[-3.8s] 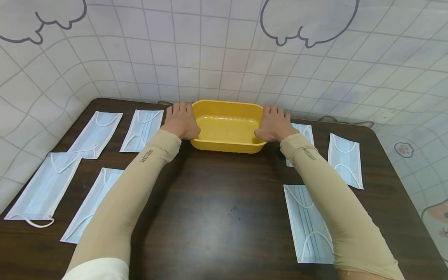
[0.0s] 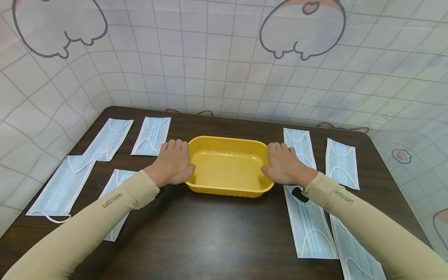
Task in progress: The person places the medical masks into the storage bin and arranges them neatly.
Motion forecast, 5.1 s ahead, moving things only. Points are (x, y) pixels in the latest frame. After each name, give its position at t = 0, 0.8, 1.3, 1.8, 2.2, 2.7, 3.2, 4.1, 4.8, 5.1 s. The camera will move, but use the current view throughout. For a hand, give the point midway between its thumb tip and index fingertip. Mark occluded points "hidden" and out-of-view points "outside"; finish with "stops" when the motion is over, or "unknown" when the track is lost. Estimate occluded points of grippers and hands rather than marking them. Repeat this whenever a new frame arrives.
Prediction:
right hand: (265, 159) (263, 150) (291, 129) (305, 131) (306, 140) (306, 145) (305, 149) (303, 145) (303, 141) (303, 138)

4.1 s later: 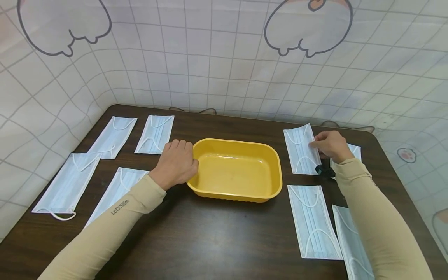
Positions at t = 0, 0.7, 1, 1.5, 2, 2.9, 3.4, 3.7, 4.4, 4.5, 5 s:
light blue medical mask: (302, 150) (303, 148) (303, 145) (306, 139) (302, 131) (280, 129) (261, 138) (250, 150) (237, 166) (237, 167) (234, 173)
right hand: (308, 144) (308, 139) (307, 137) (309, 131) (306, 123) (284, 120) (264, 129) (251, 141) (234, 155) (233, 156) (229, 160)

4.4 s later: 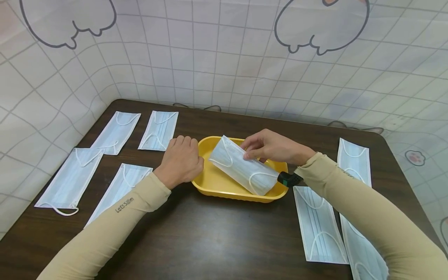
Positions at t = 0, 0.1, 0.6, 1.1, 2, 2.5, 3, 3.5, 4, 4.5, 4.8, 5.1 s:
light blue medical mask: (244, 166) (243, 167) (239, 173) stops
right hand: (240, 154) (239, 156) (234, 160) (232, 160) (230, 160) (231, 157) (240, 152) (255, 147) (280, 136) (313, 127) (330, 128) (341, 135)

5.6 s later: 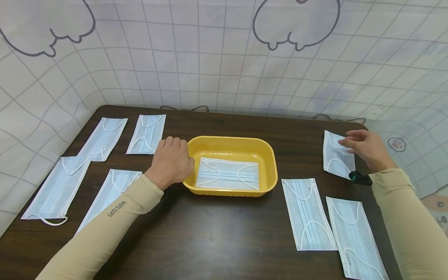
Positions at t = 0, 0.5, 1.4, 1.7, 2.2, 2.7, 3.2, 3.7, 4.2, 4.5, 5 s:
light blue medical mask: (339, 156) (339, 156) (335, 156) (334, 155) (336, 156) (336, 155) (336, 154) (336, 149) (331, 143) (325, 139) (313, 137)
right hand: (336, 137) (344, 146) (341, 152) (339, 154) (340, 153) (341, 152) (341, 147) (341, 141) (335, 135) (329, 130) (318, 128)

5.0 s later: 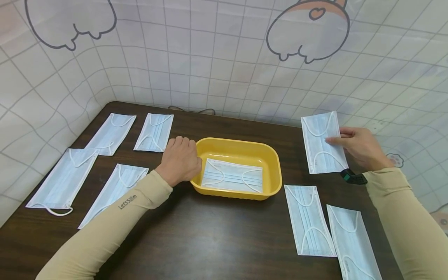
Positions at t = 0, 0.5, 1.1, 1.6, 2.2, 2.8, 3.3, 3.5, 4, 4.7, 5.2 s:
light blue medical mask: (324, 142) (320, 141) (317, 140) (312, 140) (306, 138) (294, 136) (283, 137) (279, 138) (271, 141) (260, 147) (255, 151)
right hand: (322, 137) (319, 135) (316, 134) (311, 133) (305, 131) (294, 129) (283, 129) (278, 130) (270, 133) (259, 140) (254, 143)

